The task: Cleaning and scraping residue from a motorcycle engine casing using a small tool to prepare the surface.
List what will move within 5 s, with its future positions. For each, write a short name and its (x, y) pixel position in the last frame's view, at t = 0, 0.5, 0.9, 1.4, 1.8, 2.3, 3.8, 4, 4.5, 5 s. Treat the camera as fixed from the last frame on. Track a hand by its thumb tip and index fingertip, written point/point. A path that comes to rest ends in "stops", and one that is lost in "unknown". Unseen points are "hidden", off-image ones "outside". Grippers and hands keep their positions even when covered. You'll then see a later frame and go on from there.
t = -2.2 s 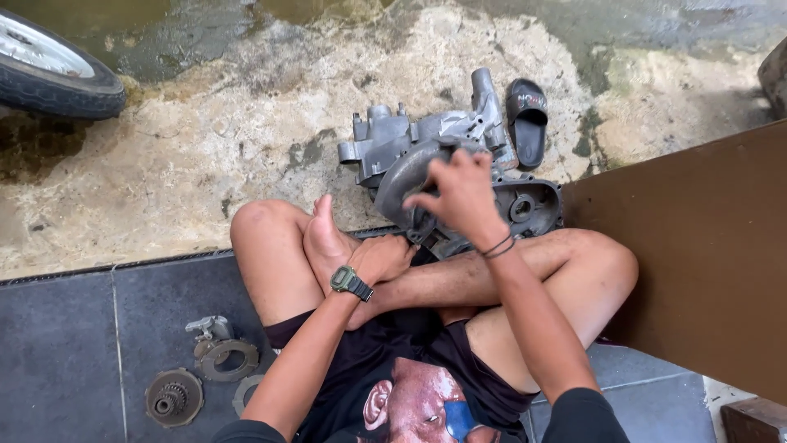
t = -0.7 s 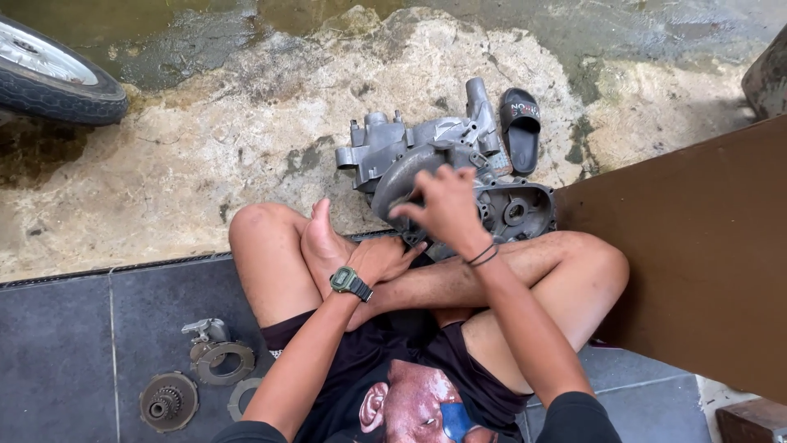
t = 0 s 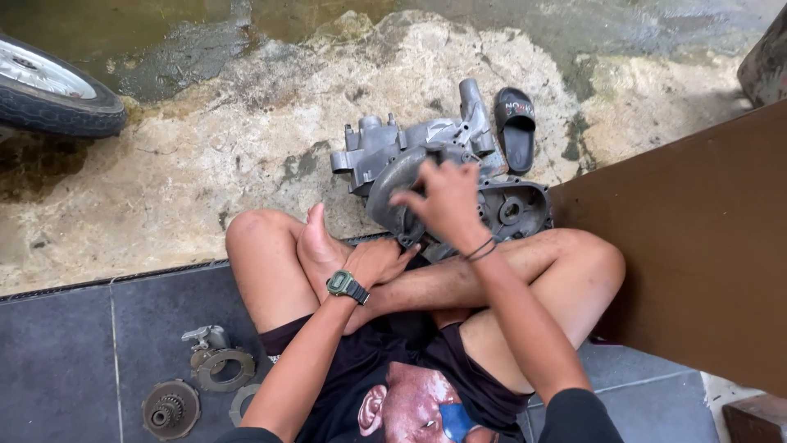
small black-handled wire brush: (421, 183) (402, 206) (403, 210) (436, 185) (423, 205) (411, 200) (406, 225) (415, 185) (412, 212) (408, 228)
left hand: (417, 246)/(390, 264) (414, 251)/(387, 264) (413, 253)/(389, 264) (417, 251)/(393, 266) (416, 252)/(394, 266) (414, 262)/(396, 268) (402, 261)/(396, 271) stops
right hand: (387, 204)/(422, 186) (373, 221)/(404, 206) (381, 220)/(407, 211) (425, 181)/(426, 172) (399, 208)/(407, 199) (405, 196)/(410, 190) (397, 226)/(402, 229) (415, 182)/(413, 191) (402, 211)/(410, 215) (400, 230)/(407, 233)

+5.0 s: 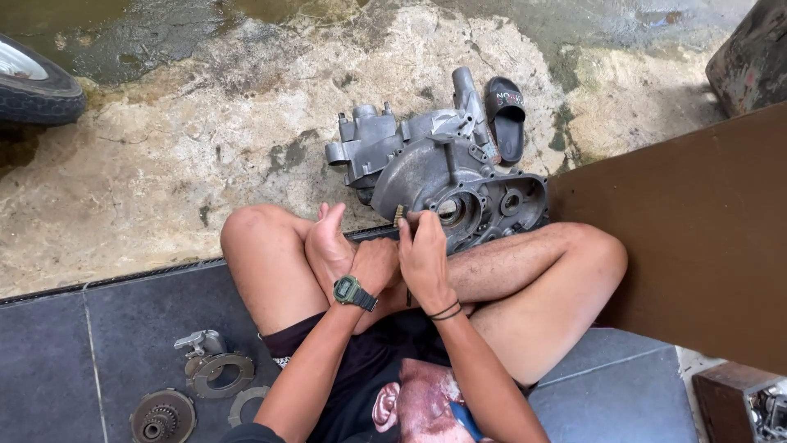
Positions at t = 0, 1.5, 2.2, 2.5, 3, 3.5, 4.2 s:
small black-handled wire brush: (408, 218) (408, 185) (415, 178) (410, 220) (416, 196) (423, 164) (406, 223)
right hand: (401, 220)/(408, 223) (399, 184)/(403, 190) (409, 177)/(413, 185) (401, 219)/(408, 223) (408, 194)/(416, 200) (421, 160)/(419, 172) (396, 223)/(404, 229)

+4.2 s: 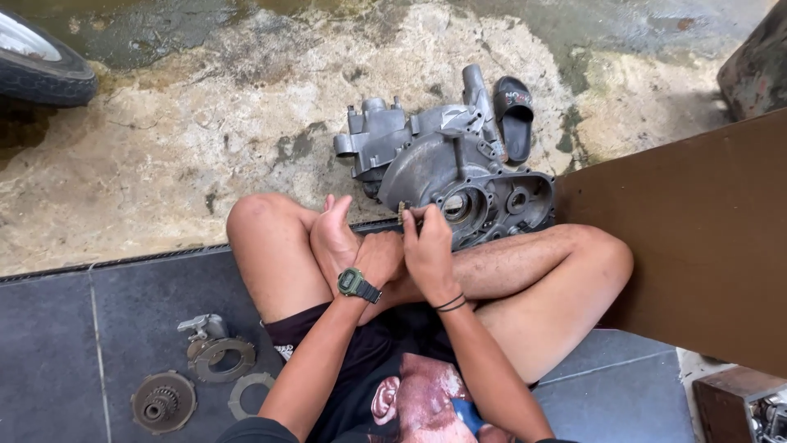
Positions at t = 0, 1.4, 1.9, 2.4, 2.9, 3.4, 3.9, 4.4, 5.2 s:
small black-handled wire brush: (413, 213) (456, 168) (420, 221) (440, 196) (421, 212) (431, 203) (437, 195) (432, 211) (426, 214)
left hand: (401, 251)/(395, 257) (299, 157)/(288, 162) (307, 186)/(284, 199) (303, 187)/(282, 198) (304, 186)/(284, 197) stops
right hand: (403, 212)/(411, 219) (468, 190)/(461, 168) (431, 235)/(424, 222) (444, 210)/(438, 196) (426, 225)/(420, 212) (434, 217)/(430, 205) (444, 211)/(442, 200) (435, 224)/(430, 215) (439, 223)/(437, 214)

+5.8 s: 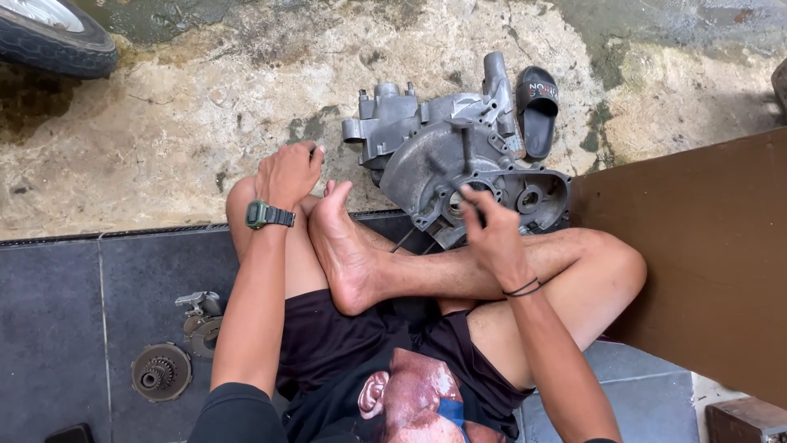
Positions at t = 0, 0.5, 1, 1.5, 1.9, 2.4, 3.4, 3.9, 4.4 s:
small black-handled wire brush: (457, 187) (462, 180) (429, 210) (458, 189) (442, 216) (466, 165) (469, 165) (448, 175) (429, 199)
left hand: (318, 150)/(312, 165) (326, 177)/(308, 190) (322, 181)/(316, 190) stops
right hand: (466, 206)/(461, 193) (470, 195)/(465, 183) (434, 225)/(430, 217) (460, 201)/(455, 192) (449, 225)/(448, 214) (481, 163)/(488, 164) (472, 159)/(484, 155) (463, 182)/(470, 183) (448, 217)/(425, 194)

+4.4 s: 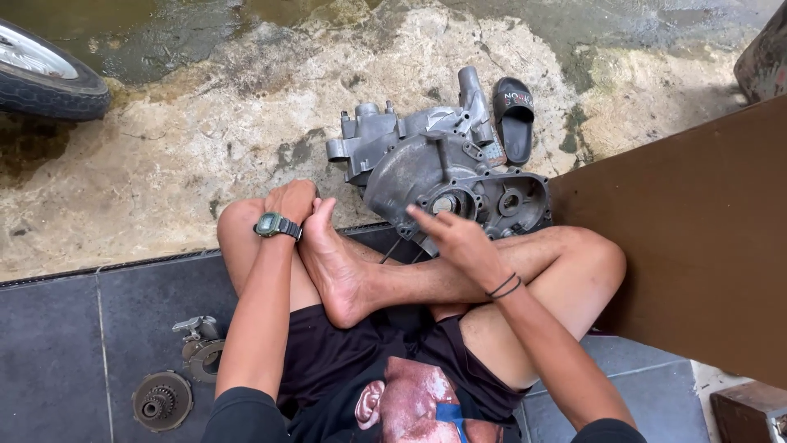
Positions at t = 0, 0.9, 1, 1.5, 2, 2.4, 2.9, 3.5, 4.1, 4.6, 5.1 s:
small black-handled wire brush: (412, 213) (434, 197) (431, 200) (440, 188) (421, 207) (440, 183) (417, 209) (409, 217) (408, 218) (444, 175) (425, 198)
right hand: (432, 228)/(408, 208) (451, 216)/(435, 198) (447, 215)/(431, 198) (451, 206)/(439, 187) (439, 224)/(420, 207) (450, 199)/(440, 177) (430, 225)/(414, 216) (433, 220)/(417, 203) (426, 233)/(410, 214) (455, 192)/(447, 172) (434, 218)/(424, 216)

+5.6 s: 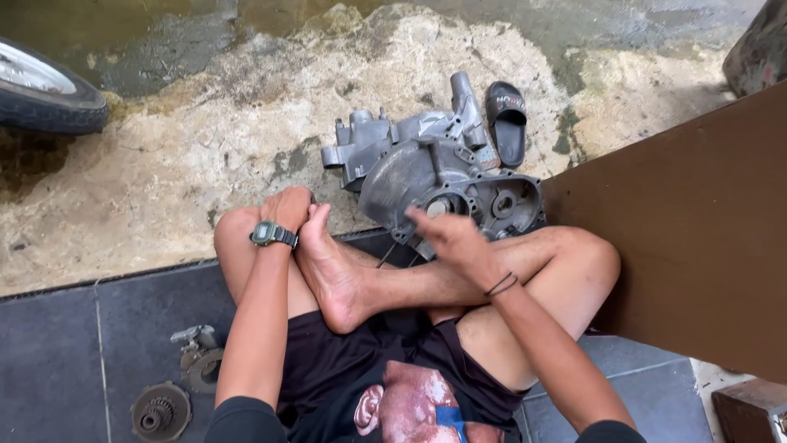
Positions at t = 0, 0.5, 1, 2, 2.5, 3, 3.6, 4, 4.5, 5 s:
small black-handled wire brush: (411, 214) (439, 182) (403, 224) (424, 187) (407, 178) (412, 169) (422, 153) (426, 150) (419, 166) (431, 202)
right hand: (421, 227)/(408, 219) (447, 200)/(438, 183) (420, 237)/(404, 220) (435, 208)/(420, 185) (418, 194)/(411, 182) (426, 177)/(418, 174) (429, 165)/(430, 177) (442, 163)/(442, 171) (435, 175)/(428, 166) (449, 213)/(435, 200)

